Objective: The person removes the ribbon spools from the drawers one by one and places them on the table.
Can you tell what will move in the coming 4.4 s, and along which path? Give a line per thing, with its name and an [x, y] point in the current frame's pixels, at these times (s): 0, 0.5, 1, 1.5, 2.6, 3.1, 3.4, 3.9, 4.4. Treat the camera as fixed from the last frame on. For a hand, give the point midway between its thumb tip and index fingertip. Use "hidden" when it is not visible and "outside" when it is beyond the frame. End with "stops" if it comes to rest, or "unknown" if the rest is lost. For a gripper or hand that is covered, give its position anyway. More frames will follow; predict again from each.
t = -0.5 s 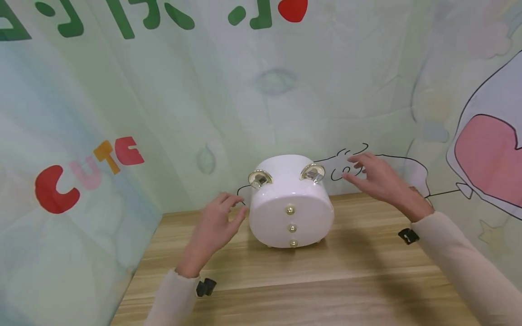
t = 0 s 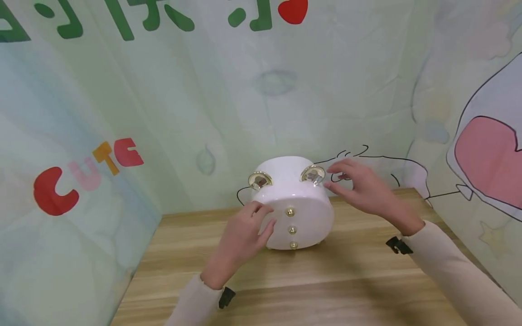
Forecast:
white arched drawer with gold knob: [290, 209] [290, 209] [290, 208] [290, 208] [291, 215] [294, 227] [297, 235] [296, 243] [296, 244]
left hand: [264, 215] [280, 217] [283, 213] [281, 211] [284, 219] [288, 234] [291, 245] [291, 255] [291, 256]
right hand: [315, 181] [298, 194] [293, 196] stops

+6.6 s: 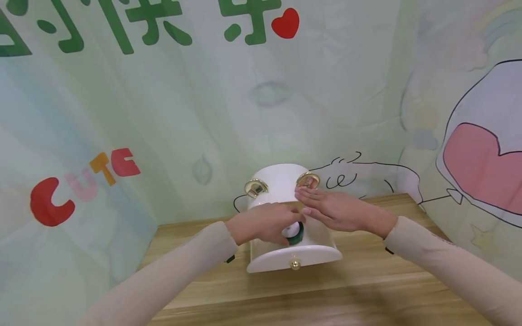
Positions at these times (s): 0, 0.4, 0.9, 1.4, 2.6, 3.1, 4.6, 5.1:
dark green ribbon spool: [291, 231] [293, 229] [292, 231] [291, 233] [245, 222] [220, 218] [221, 237] [225, 240]
left hand: [286, 232] [288, 230] [286, 233] [283, 234] [239, 222] [218, 218] [217, 236] [220, 238]

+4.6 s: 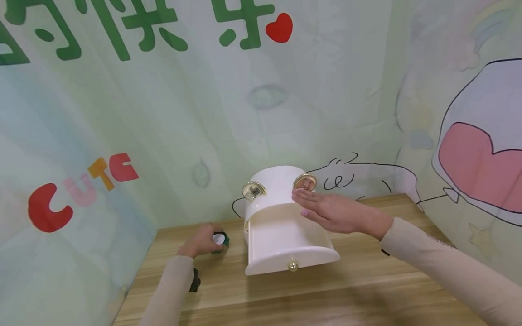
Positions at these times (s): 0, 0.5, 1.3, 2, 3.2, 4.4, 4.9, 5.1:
white arched drawer with gold knob: [291, 246] [291, 246] [291, 246] [291, 246] [291, 245] [287, 233] [284, 223] [283, 219]
left hand: [216, 239] [219, 241] [224, 225] [239, 201] [289, 266] [283, 242] [281, 231] [279, 227]

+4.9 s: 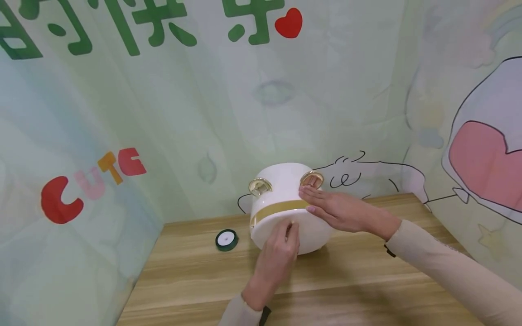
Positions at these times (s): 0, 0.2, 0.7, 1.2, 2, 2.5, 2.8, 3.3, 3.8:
left hand: [287, 228] [285, 224] [283, 217] [284, 217] [285, 235] [284, 234] [285, 233] [284, 232] [286, 242]

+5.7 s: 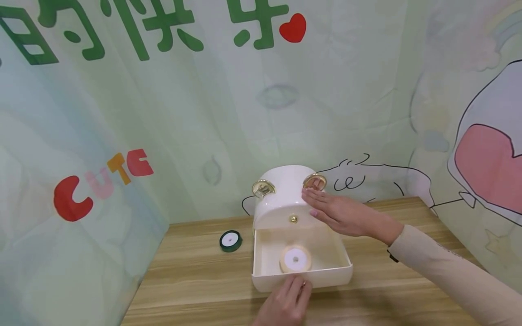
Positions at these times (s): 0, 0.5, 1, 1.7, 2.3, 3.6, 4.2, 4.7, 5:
cream ribbon spool: [295, 260] [295, 260] [295, 260] [295, 260] [301, 262] [300, 260] [293, 253] [278, 241] [260, 235]
left hand: [298, 286] [300, 280] [299, 263] [296, 257] [293, 263] [292, 261] [287, 255] [271, 240] [255, 234]

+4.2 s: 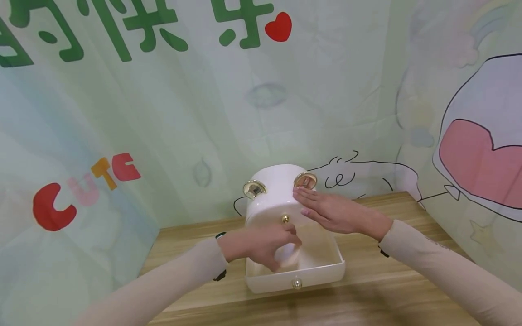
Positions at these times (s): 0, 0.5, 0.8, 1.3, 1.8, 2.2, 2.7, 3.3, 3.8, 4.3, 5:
cream ribbon spool: [285, 254] [269, 242] [250, 237] [221, 227] [207, 234] [199, 242] [189, 263] [187, 272] stops
left hand: [280, 255] [263, 241] [246, 236] [217, 227] [204, 233] [196, 242] [185, 261] [184, 269] [185, 261] [202, 247] [250, 261]

